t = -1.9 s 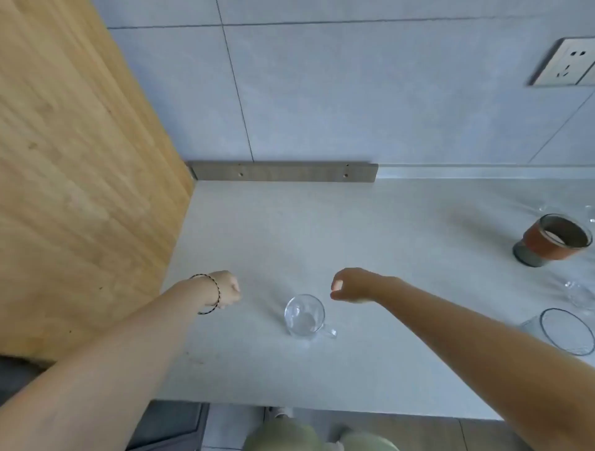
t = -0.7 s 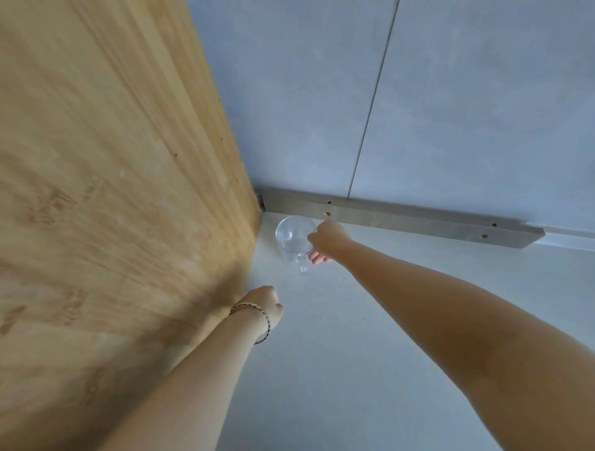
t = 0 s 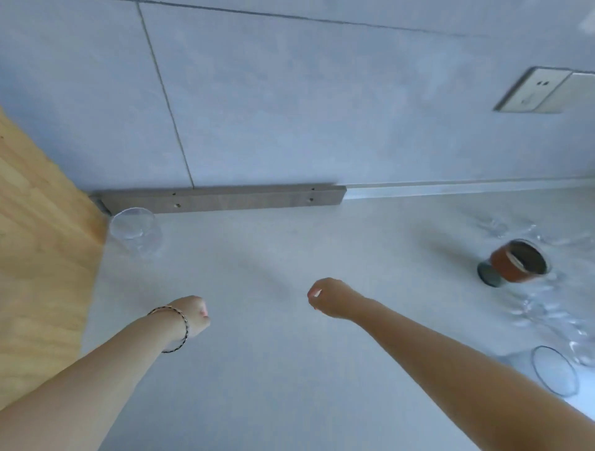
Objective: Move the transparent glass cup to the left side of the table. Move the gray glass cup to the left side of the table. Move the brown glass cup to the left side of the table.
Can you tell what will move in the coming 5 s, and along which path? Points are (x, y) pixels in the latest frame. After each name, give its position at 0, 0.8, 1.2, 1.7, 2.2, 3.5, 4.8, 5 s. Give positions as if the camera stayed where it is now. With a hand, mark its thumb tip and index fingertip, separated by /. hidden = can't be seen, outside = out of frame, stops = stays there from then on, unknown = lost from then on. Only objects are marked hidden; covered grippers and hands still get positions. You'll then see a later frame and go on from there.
gray ribbed glass tumbler: (541, 372) (525, 370) (399, 314) (217, 236) (212, 224) stops
brown glass with orange band: (512, 263) (512, 263) (512, 263) hidden hidden (506, 270) (280, 221) (280, 221)
left hand: (197, 316)/(200, 316) (405, 345)/(397, 347) (285, 344)/(282, 346) (142, 313)/(140, 311) (157, 303)/(155, 300) (376, 318)/(374, 322) (265, 299)/(262, 301) (307, 296)/(303, 298)
right hand: (313, 298)/(307, 301) (545, 395)/(529, 342) (410, 338)/(397, 286) (208, 250)/(212, 213) (219, 236)/(230, 203) (512, 277)/(529, 249) (315, 240)/(315, 209) (376, 279)/(368, 268)

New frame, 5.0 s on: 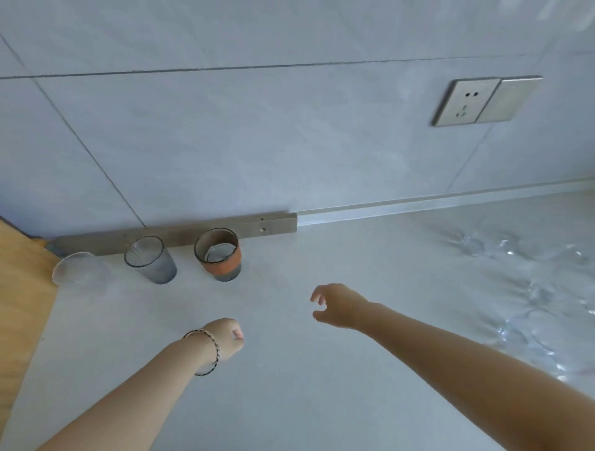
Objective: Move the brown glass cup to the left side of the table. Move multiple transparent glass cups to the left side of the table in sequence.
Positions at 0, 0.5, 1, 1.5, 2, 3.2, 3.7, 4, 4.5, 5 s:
clear glass mug: (525, 339) (525, 339) (522, 332) (364, 300) (291, 245) (295, 249) stops
clear glass with red lettering: hidden outside outside hidden hidden outside (450, 305) (363, 255) (352, 236) (352, 238)
left hand: (241, 334)/(242, 335) (425, 352)/(416, 351) (407, 367)/(399, 367) (279, 341)/(278, 342) (226, 324)/(229, 328) (437, 372)/(438, 378) (342, 362)/(345, 369) (272, 345)/(277, 349) (274, 330)/(275, 333) (382, 338)/(376, 337)
right hand: (315, 311)/(312, 299) (557, 338)/(555, 307) (533, 344)/(536, 312) (360, 311)/(362, 272) (278, 252)/(295, 227) outside (451, 318)/(451, 285) (358, 263)/(366, 237) (349, 243)/(361, 215) (521, 283)/(517, 264)

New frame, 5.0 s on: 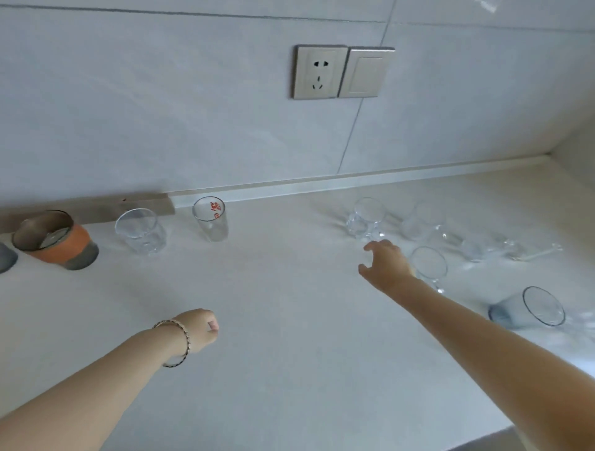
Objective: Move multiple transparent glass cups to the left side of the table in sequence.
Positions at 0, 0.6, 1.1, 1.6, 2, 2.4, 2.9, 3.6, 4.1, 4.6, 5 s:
clear glass mug: (426, 267) (409, 270) (261, 289) outside outside outside stops
clear glass mug: (538, 384) (538, 384) (538, 384) (538, 384) (538, 384) (538, 384) (538, 384) (538, 384) (588, 383) (442, 347) (107, 381)
left hand: (216, 325)/(217, 324) (253, 348)/(254, 352) (98, 389)/(106, 387) outside outside outside outside (383, 356)/(379, 358) (545, 393)/(525, 337) (414, 353)/(394, 306) (152, 379)/(134, 334)
right hand: (361, 264)/(366, 245) (406, 282)/(420, 252) (254, 320)/(246, 265) outside outside outside (37, 369)/(61, 347) (499, 352)/(488, 340) (591, 389)/(579, 377) (486, 358)/(477, 346) (292, 347)/(292, 334)

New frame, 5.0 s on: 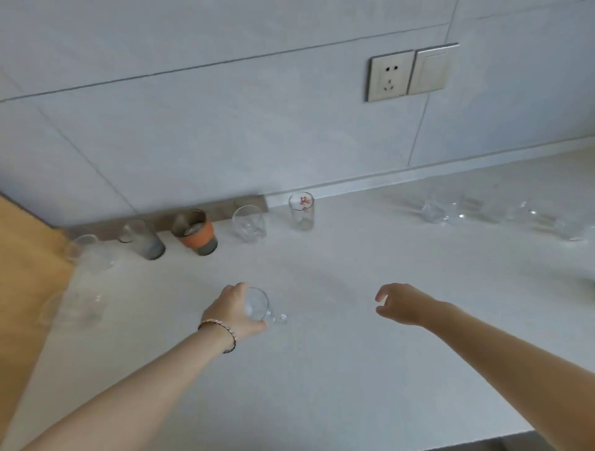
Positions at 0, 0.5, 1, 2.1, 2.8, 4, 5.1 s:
clear glass mug: (254, 305) (97, 315) (121, 282) hidden hidden (126, 287) (126, 287)
blue-gray ribbed glass tumbler: outside outside outside outside outside (197, 274) (185, 277)
left hand: (270, 322)/(252, 293) (118, 323)/(100, 304) (137, 290)/(125, 269) (404, 299)/(404, 300) (451, 287)/(461, 286) (135, 366)/(126, 366) (289, 292)/(288, 290)
right hand: (378, 306)/(375, 299) (230, 309)/(237, 303) (232, 304)/(240, 299) (507, 318)/(501, 309) outside (174, 287)/(182, 251) (382, 280)/(383, 274)

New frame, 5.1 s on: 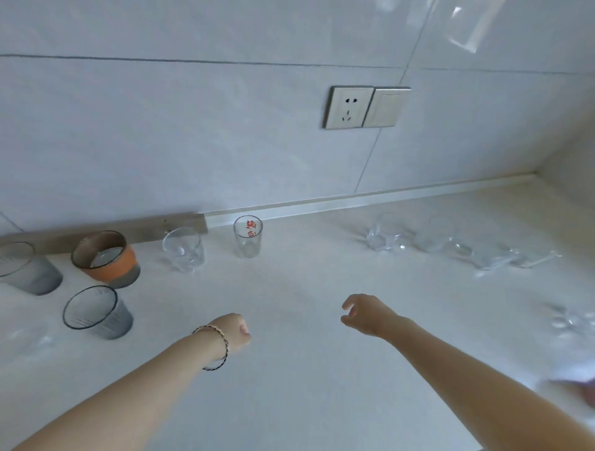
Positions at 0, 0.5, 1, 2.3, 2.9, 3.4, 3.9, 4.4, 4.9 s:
clear glass mug: (385, 233) (385, 233) (385, 243) (191, 298) stops
clear glass mug: (435, 234) (435, 234) (435, 234) (435, 234) (435, 234) (432, 234) (413, 256) (280, 284) (259, 285)
left hand: (242, 334)/(242, 334) (314, 304)/(319, 307) (285, 303)/(287, 306) (159, 380)/(159, 383) (362, 312)/(369, 316) (368, 304)/(376, 307) (325, 320)/(326, 324) (224, 370)/(224, 373) (216, 366)/(221, 370)
right hand: (344, 317)/(343, 309) (393, 233)/(403, 209) (383, 255)/(388, 227) (226, 332)/(241, 309) (458, 266)/(455, 257) (440, 246)/(435, 213) (417, 270)/(417, 239) (294, 293)/(266, 266) (298, 297)/(270, 267)

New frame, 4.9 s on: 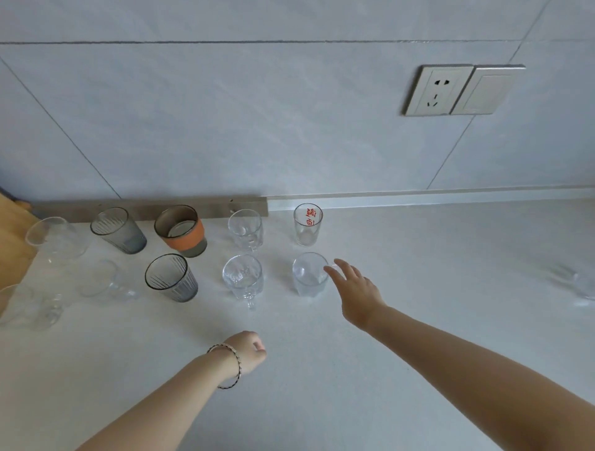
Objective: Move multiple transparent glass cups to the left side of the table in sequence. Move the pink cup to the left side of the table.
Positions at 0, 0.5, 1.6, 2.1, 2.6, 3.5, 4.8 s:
small clear glass mug: outside outside (521, 290) (310, 371) (167, 389) outside hidden
left hand: (262, 346)/(266, 350) (411, 331)/(412, 337) (426, 348)/(436, 352) outside outside outside outside
right hand: (350, 295)/(324, 259) (502, 356)/(488, 330) (550, 302)/(536, 269) (314, 427)/(293, 357) (143, 442)/(134, 375) outside outside

